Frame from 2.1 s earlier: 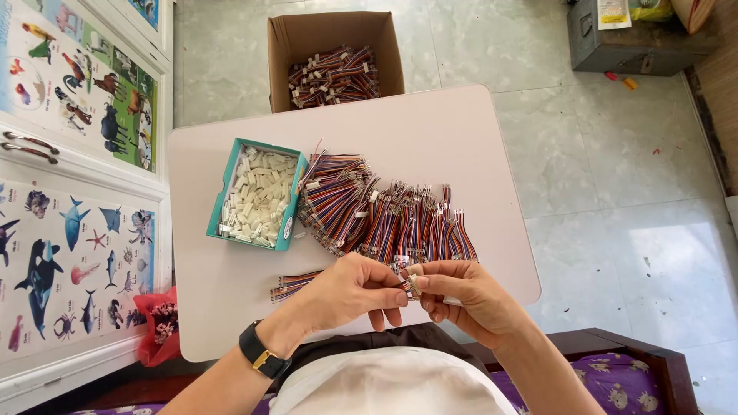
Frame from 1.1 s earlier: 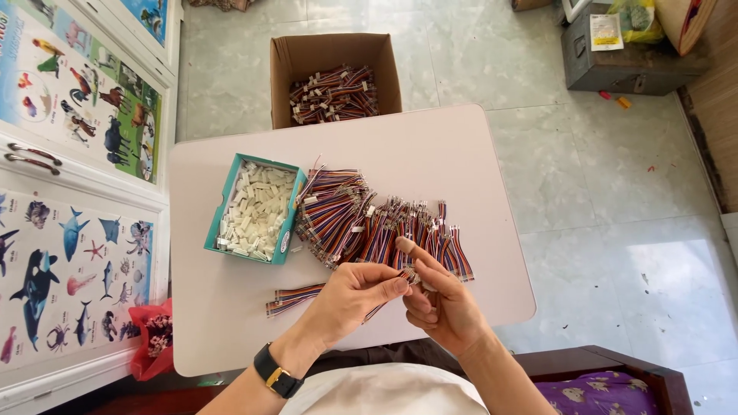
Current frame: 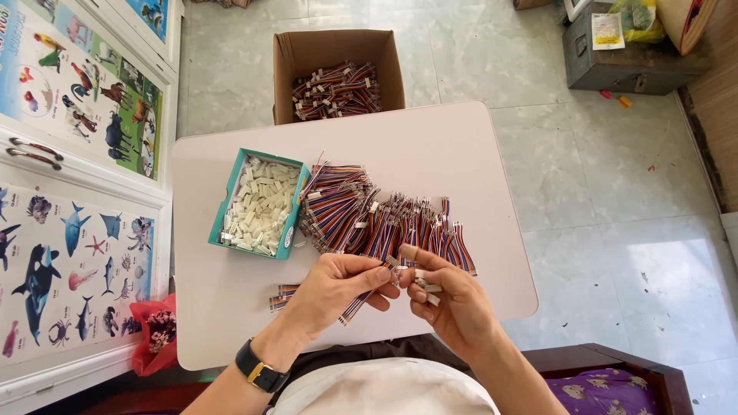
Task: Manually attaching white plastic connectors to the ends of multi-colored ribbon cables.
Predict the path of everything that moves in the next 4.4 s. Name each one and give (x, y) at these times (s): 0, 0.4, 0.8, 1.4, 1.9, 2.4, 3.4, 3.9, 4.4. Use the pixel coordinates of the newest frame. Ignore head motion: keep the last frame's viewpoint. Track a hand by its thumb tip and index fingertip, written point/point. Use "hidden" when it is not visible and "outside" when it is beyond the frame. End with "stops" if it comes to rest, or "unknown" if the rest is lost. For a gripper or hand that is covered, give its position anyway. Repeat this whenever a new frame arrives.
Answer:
multi-colored ribbon cable: (367, 293) (373, 329) (369, 312) (361, 317) (359, 316) (357, 311) (368, 301) (368, 291) (369, 289)
white plastic connector: (419, 274) (406, 306) (400, 297) (411, 302) (409, 300) (406, 296) (406, 298) (403, 285) (399, 287)
left hand: (387, 274)/(398, 275) (399, 321)/(408, 323) (392, 313)/(404, 306) (396, 313)/(397, 322) (396, 312)/(394, 322) (392, 307)/(391, 317) (396, 308)/(394, 315) (393, 299)/(389, 317) (387, 298)/(385, 315)
right hand: (429, 274)/(405, 248) (411, 285)/(405, 294) (403, 295)/(389, 300) (421, 302)/(407, 290) (420, 298)/(404, 286) (416, 296)/(400, 285) (417, 299)/(408, 293) (408, 292)/(402, 282) (402, 299)/(396, 286)

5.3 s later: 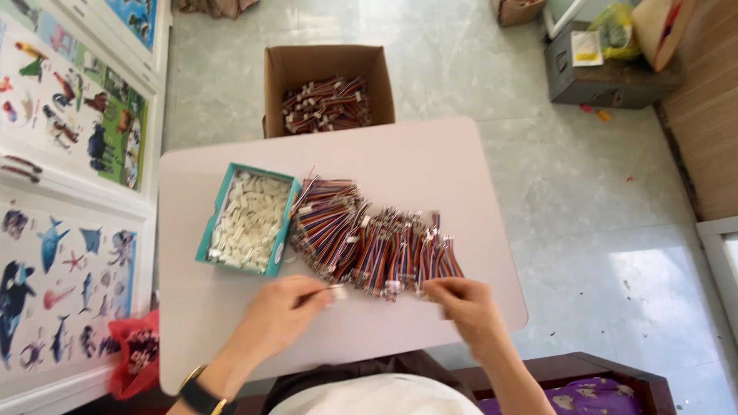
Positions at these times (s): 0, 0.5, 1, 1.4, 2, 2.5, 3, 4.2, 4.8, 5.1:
multi-colored ribbon cable: (307, 299) (276, 310) stops
multi-colored ribbon cable: (450, 261) (460, 255) (399, 265) (379, 283) (369, 306) (357, 292) (363, 310) (358, 279) stops
white plastic connector: (338, 293) hidden hidden hidden hidden hidden hidden (328, 318) stops
white plastic connector: hidden hidden hidden hidden hidden (395, 274) (402, 284) (411, 255) (411, 259) (404, 260)
left hand: (326, 299)/(328, 300) (370, 304)/(375, 297) (409, 299)/(417, 288) (386, 272)/(402, 262) (389, 279)/(402, 290) (384, 277)/(395, 281) (392, 297)/(402, 306) (399, 269)/(402, 275) (396, 273)/(401, 276) (393, 278)/(397, 276)
right hand: (427, 288)/(423, 289) (471, 282)/(463, 285) (409, 308)/(406, 322) (395, 329)/(380, 331) (402, 264)/(386, 271) (409, 276)/(395, 267) (409, 284)/(386, 263) (420, 252)/(409, 244) (421, 257)/(410, 247) (415, 260)/(404, 251)

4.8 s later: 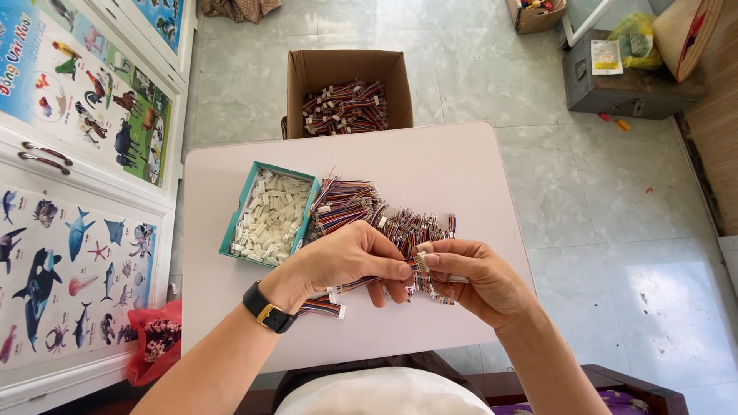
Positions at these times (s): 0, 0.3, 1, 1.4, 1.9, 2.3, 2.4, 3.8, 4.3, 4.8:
multi-colored ribbon cable: (369, 279) (370, 276) (379, 270) (385, 270) (379, 273) (383, 269) (378, 271) (373, 271) (386, 270) (386, 273)
white plastic connector: (422, 261) (415, 262) (415, 263) (418, 263) (410, 275) (412, 268) (408, 271) (402, 269) (414, 266) (412, 267)
left hand: (408, 274)/(413, 277) (404, 279)/(408, 277) (408, 278)/(404, 281) (402, 271)/(409, 285) (392, 278)/(395, 294) (402, 279)/(405, 293) (396, 284)/(391, 294) (394, 268)/(389, 295) (408, 286)/(403, 285) (398, 280)/(394, 289)
right hand: (432, 260)/(421, 249) (426, 262)/(416, 253) (418, 266)/(416, 259) (422, 264)/(418, 258) (410, 275)/(409, 267) (412, 270)/(411, 262) (411, 278)/(408, 273) (405, 269)/(403, 265) (420, 263)/(413, 260) (419, 265)/(412, 262)

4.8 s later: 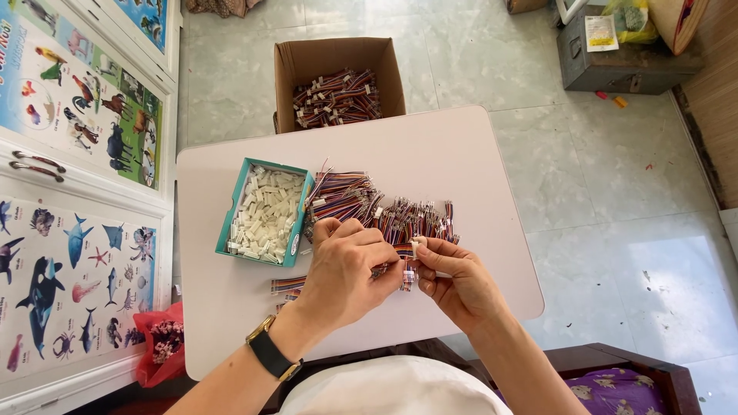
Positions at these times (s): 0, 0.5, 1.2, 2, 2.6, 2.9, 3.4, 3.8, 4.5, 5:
multi-colored ribbon cable: (387, 251) (386, 253) (378, 257) (305, 269) (300, 269) stops
multi-colored ribbon cable: hidden hidden hidden (459, 253) (465, 247) (410, 251) (404, 288) (394, 273) (387, 296) (374, 300)
white plastic connector: (414, 247) (411, 251) (405, 256) (332, 265) (325, 264) stops
white plastic connector: hidden hidden hidden hidden hidden hidden hidden (435, 265) (421, 286) (421, 283)
left hand: (400, 260)/(397, 269) (394, 259)/(390, 266) (394, 262)/(393, 269) (317, 274)/(315, 269) (315, 277)/(312, 272) (414, 274)/(426, 263) (423, 275)/(432, 280) (410, 254)/(422, 255) (408, 285)/(417, 294) (406, 288)/(406, 302)
right hand: (422, 246)/(414, 243) (419, 248)/(411, 246) (411, 253)/(406, 252) (446, 272)/(455, 279) (466, 269)/(461, 272) (417, 281)/(416, 287) (436, 250)/(419, 251) (445, 259)/(417, 233) (429, 286)/(418, 249) (434, 280)/(419, 271)

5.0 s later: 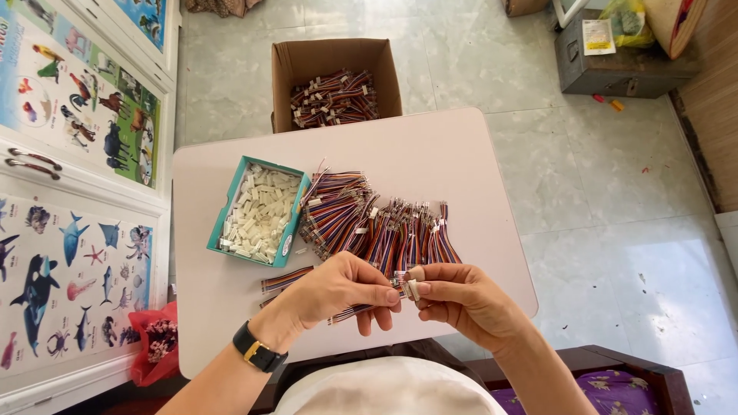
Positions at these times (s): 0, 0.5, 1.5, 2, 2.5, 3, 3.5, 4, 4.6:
multi-colored ribbon cable: (363, 307) (358, 310) (362, 289) (365, 280) (367, 279) (310, 286) (299, 277) stops
multi-colored ribbon cable: hidden hidden hidden hidden hidden (448, 251) (451, 242) (428, 242) (416, 292)
white plastic connector: (412, 289) (408, 292) (398, 282) (401, 279) (403, 281) (344, 287) (337, 281) (329, 275) (329, 275)
left hand: (396, 295)/(396, 308) (394, 297)/(394, 310) (388, 287)/(381, 307) (390, 287)/(387, 302) (388, 283)/(384, 300) (330, 291)/(332, 295) (404, 276)/(408, 278) (428, 266)/(439, 256) (436, 280)/(447, 284)
right hand: (425, 287)/(410, 277) (422, 290)/(409, 278) (405, 287)/(401, 273) (404, 284)/(400, 272) (405, 284)/(401, 273) (470, 265)/(466, 268) (468, 255)/(471, 271) (432, 276)/(423, 286) (438, 252)/(421, 259)

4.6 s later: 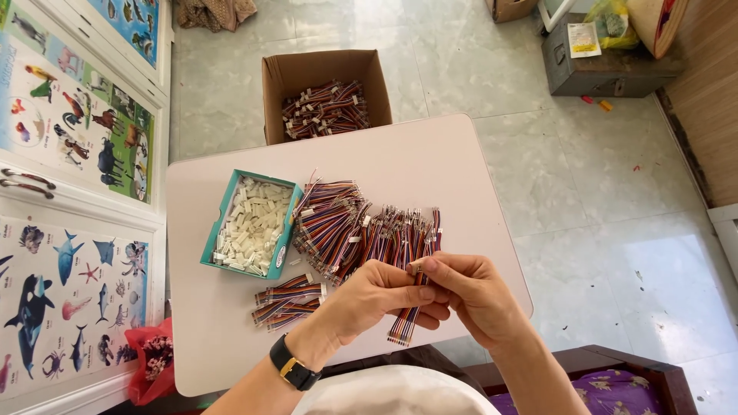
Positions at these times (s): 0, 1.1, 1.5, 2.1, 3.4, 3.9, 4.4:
multi-colored ribbon cable: (409, 305) (377, 317) (370, 320) (364, 327) (366, 307) (367, 301) (348, 311)
white plastic connector: hidden (403, 290) (407, 301) (415, 308) (410, 302) (404, 295) (382, 308)
left hand: (429, 293)/(440, 296) (397, 308)/(405, 312) (396, 315)/(407, 315) (399, 319)/(400, 329) (398, 316)/(397, 325) (391, 309)/(394, 326) (364, 316)/(373, 326)
right hand: (430, 264)/(414, 271) (415, 303)/(398, 291) (415, 311)/(403, 296) (422, 309)/(413, 301) (419, 303)/(410, 297) (408, 302)/(403, 290) (386, 312)/(381, 306)

